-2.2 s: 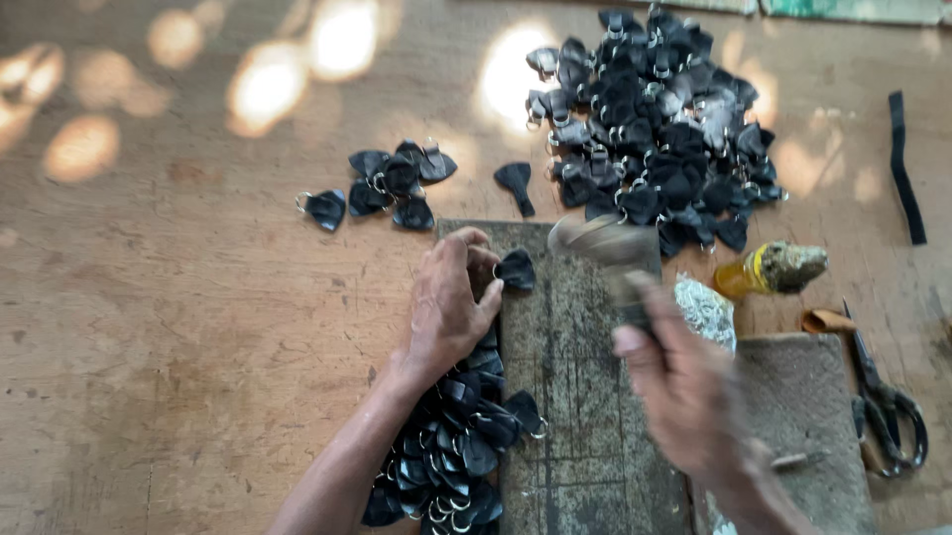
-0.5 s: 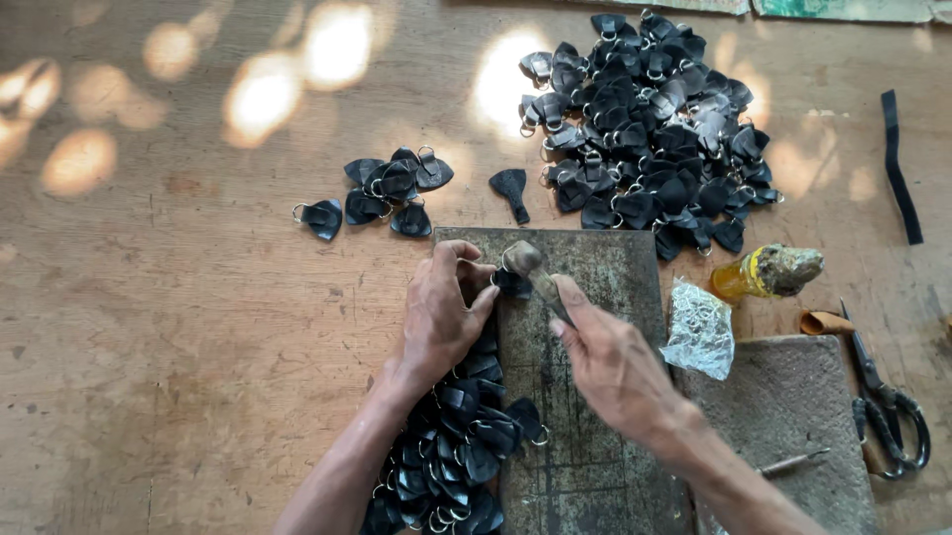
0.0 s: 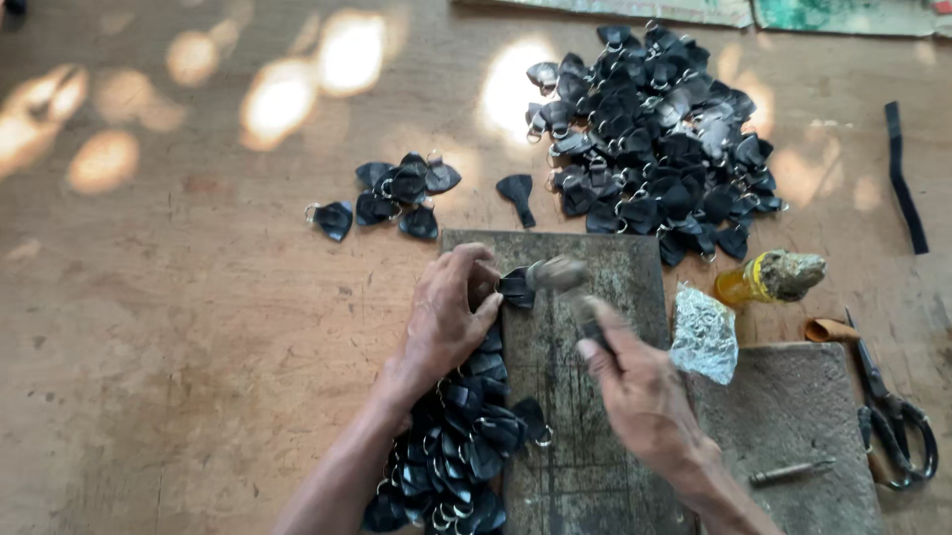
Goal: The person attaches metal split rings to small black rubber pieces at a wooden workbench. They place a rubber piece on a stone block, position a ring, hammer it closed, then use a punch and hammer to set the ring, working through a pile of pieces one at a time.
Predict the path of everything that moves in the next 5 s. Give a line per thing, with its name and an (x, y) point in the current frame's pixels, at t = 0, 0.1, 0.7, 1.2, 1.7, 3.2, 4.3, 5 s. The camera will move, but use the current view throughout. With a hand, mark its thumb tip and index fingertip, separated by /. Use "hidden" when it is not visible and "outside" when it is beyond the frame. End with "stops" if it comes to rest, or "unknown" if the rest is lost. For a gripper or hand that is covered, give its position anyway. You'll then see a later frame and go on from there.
hammer: (573, 297) (614, 294) (598, 343) (599, 344) (641, 307) (590, 292) (596, 341) (667, 316)
black rubber piece with ring: (516, 288) (505, 325) hidden hidden hidden hidden hidden hidden
black rubber piece with ring: (440, 177) (440, 177) (444, 171) (507, 270) (513, 280) (512, 295) hidden hidden
black rubber piece with ring: (406, 184) (406, 184) (406, 184) (406, 184) (406, 184) (406, 184) (501, 256) (523, 281)
left hand: (484, 302)/(475, 258) (484, 322)/(495, 281) (418, 163)/(442, 162) (485, 259)/(485, 257) (495, 293)/(491, 237) (490, 304)/(495, 262) (478, 269)/(488, 248) (504, 294)/(505, 234)
right hand: (588, 348)/(584, 303) (621, 356)/(624, 307) (608, 389)/(619, 341) (605, 391)/(615, 341) (652, 384)/(653, 323) (603, 347)/(607, 297) (602, 387)/(610, 339) (670, 386)/(675, 320)

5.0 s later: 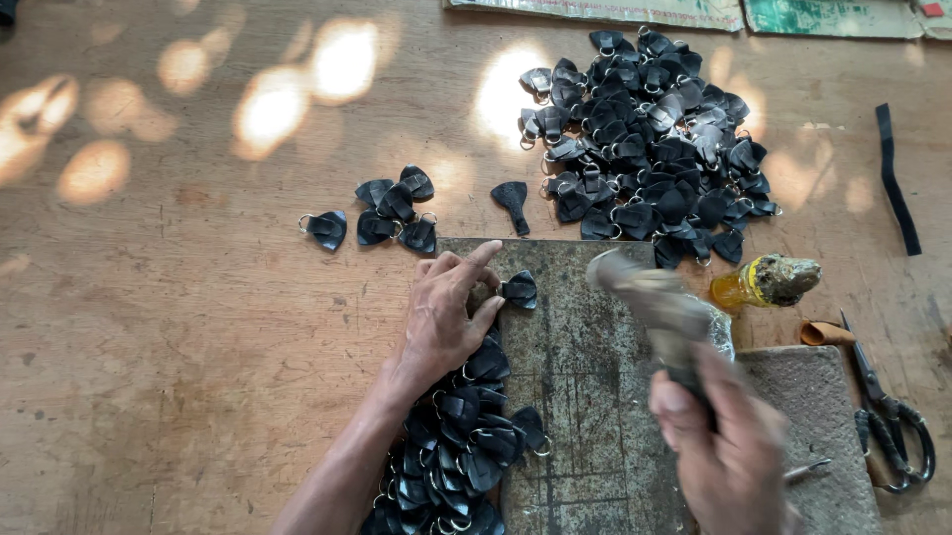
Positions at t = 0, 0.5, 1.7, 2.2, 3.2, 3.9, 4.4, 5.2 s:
hammer: (663, 324) (655, 292) (607, 287) (546, 302) (597, 365) (596, 363) (595, 361) (706, 295)
black rubber piece with ring: (394, 201) (394, 201) (394, 201) (394, 201) (399, 201) (498, 270) (510, 278) (519, 292)
left hand: (501, 303)/(500, 243) (499, 301)/(491, 241) (499, 304)/(491, 238) (501, 307)/(486, 237) (397, 225)/(382, 199) (479, 254)/(499, 249) (496, 296)/(482, 232) (502, 303)/(483, 242)
right hand: (668, 394)/(672, 328) (662, 356)/(667, 297) (616, 349)/(626, 289) (565, 353)/(567, 286) (610, 414)/(619, 364) (606, 409)/(613, 358) (604, 408)/(608, 356) (697, 366)/(704, 304)

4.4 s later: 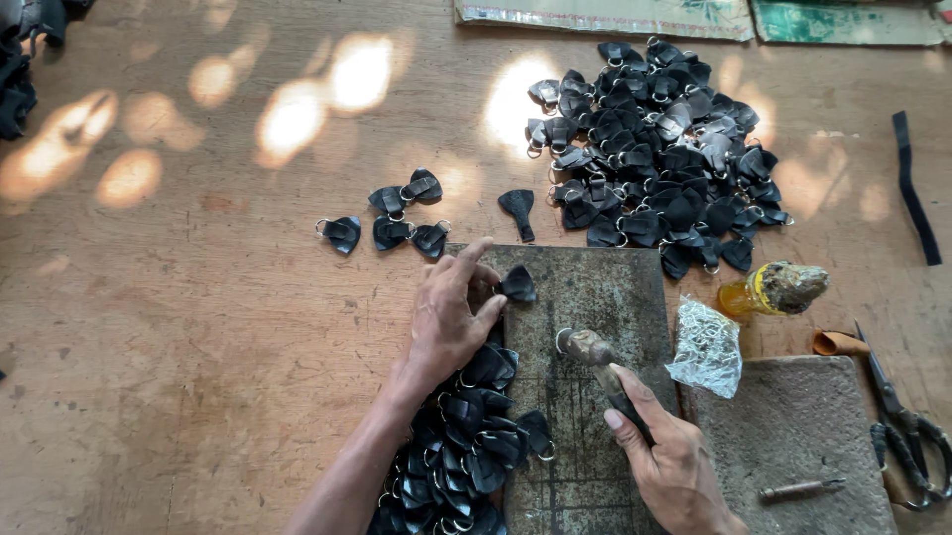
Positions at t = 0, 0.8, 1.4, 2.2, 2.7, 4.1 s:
hammer: (602, 369) (711, 302) (808, 331) (593, 308) (588, 310) (758, 319)
black rubber piece with ring: (430, 239) (430, 239) (430, 239) (430, 239) (445, 232) (518, 287)
left hand: (504, 302)/(491, 239) (509, 309)/(491, 248) (512, 312)/(495, 256) (465, 299)/(496, 295) (439, 228)/(445, 233) (504, 300)/(485, 236)
right hand: (611, 416)/(616, 363) (701, 373)/(709, 311) (738, 379)/(733, 351) (601, 357)/(609, 311) (595, 358)/(602, 310) (703, 381)/(694, 354)

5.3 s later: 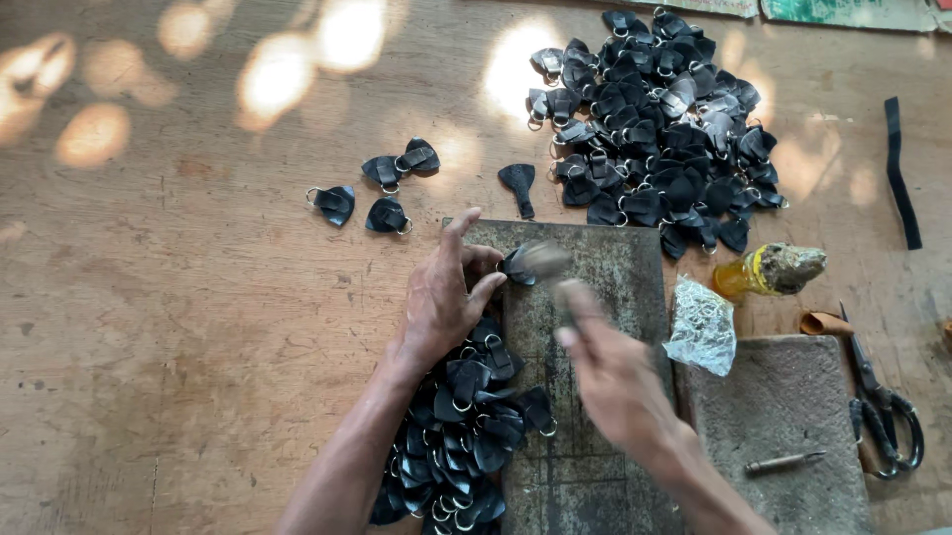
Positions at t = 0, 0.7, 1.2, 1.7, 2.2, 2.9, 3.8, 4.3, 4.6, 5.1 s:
hammer: (555, 282) (589, 348) (586, 348) (582, 350) (582, 348) (559, 287) (852, 286) (631, 265) (658, 250) (608, 239)
black rubber piece with ring: (387, 215) (383, 215) (492, 260) (505, 252) (526, 262) stops
left hand: (500, 280)/(472, 210) (416, 244)/(402, 215) (464, 247)/(494, 245) (492, 279)/(494, 269) (505, 275)/(511, 265) (503, 278)/(508, 268) (505, 276)/(490, 237) stops
right hand: (573, 327)/(571, 280) (598, 392)/(605, 344) (594, 394)/(598, 345) (589, 396)/(595, 346) (591, 399)/(594, 350) (585, 336)/(584, 303) (755, 359)/(769, 303) (612, 328)/(618, 270) (654, 322)/(660, 257) (605, 306)/(597, 257)

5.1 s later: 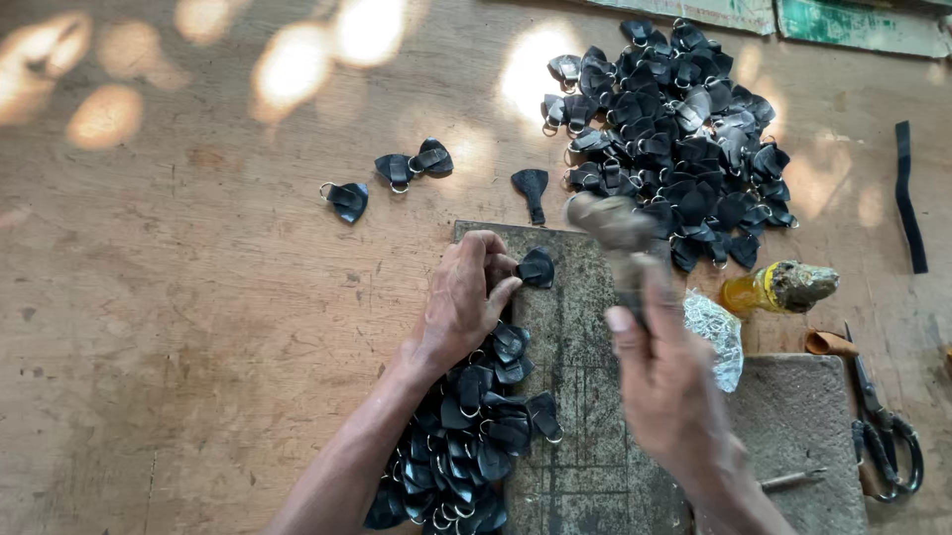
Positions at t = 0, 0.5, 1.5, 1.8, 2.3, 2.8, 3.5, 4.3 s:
hammer: (619, 250) (556, 295) (610, 276) (620, 335) (612, 342) (592, 349) (598, 350) (562, 292)
black rubber piece with ring: (534, 269) (532, 265) (528, 257) (526, 268) (517, 320) hidden hidden hidden
black rubber piece with ring: (433, 158) (433, 158) (433, 158) (433, 158) (433, 158) (434, 159) (530, 280) (526, 274)
left hand: (518, 282)/(498, 249) (516, 282)/(496, 247) (505, 272)/(496, 239) (506, 285)/(514, 242) (492, 310)/(509, 309) (419, 184)/(429, 170) (511, 301)/(521, 288) (505, 290)/(489, 223)
right hand: (613, 317)/(607, 267) (583, 337)/(596, 272) (612, 336)/(614, 291) (624, 384)/(626, 337) (618, 389)/(628, 344) (599, 394)/(613, 349) (602, 397)/(614, 350) (592, 338)/(585, 305)

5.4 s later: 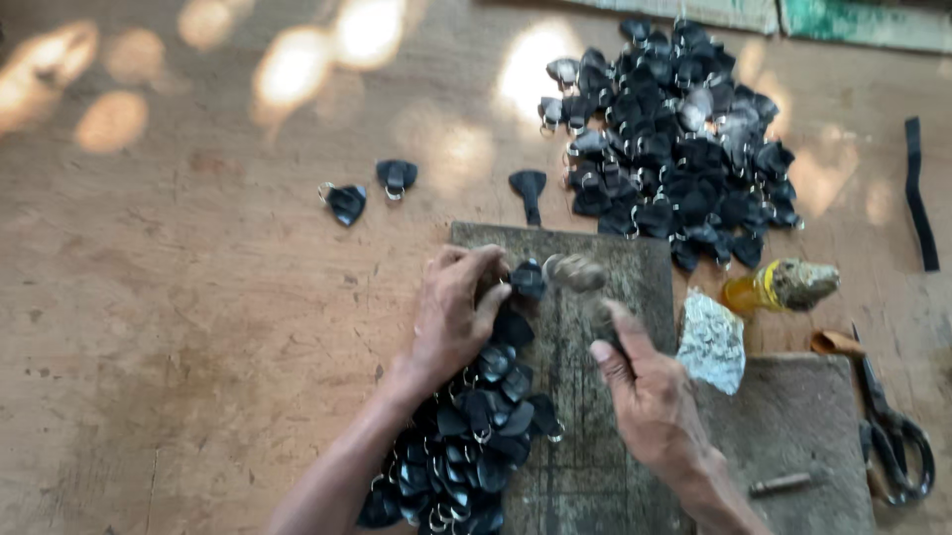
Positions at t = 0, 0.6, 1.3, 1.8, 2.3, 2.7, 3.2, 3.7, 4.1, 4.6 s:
hammer: (589, 297) (605, 336) (612, 335) (613, 337) (554, 354) (599, 336) (624, 298) (630, 271) (567, 302) (593, 346)
black rubber piece with ring: (396, 175) (396, 175) (396, 175) (445, 206) (511, 260) (532, 284) (534, 284) (534, 284) (530, 285) (499, 333)
left hand: (508, 292)/(502, 247) (518, 339)/(501, 335) (445, 267)/(457, 270) (442, 210)/(441, 200) (499, 251)/(501, 233) (510, 296)/(509, 234) (515, 300)/(502, 232) (516, 296)/(497, 227) (510, 298)/(497, 244) (460, 340)/(469, 300)
right hand: (601, 351)/(601, 301) (609, 383)/(620, 343) (617, 384)/(629, 340) (619, 383)/(633, 340) (569, 401)/(572, 352) (619, 397)/(608, 341) (631, 371)/(627, 315) (640, 340)/(638, 291) (590, 353)/(592, 303) (603, 394)/(611, 348)

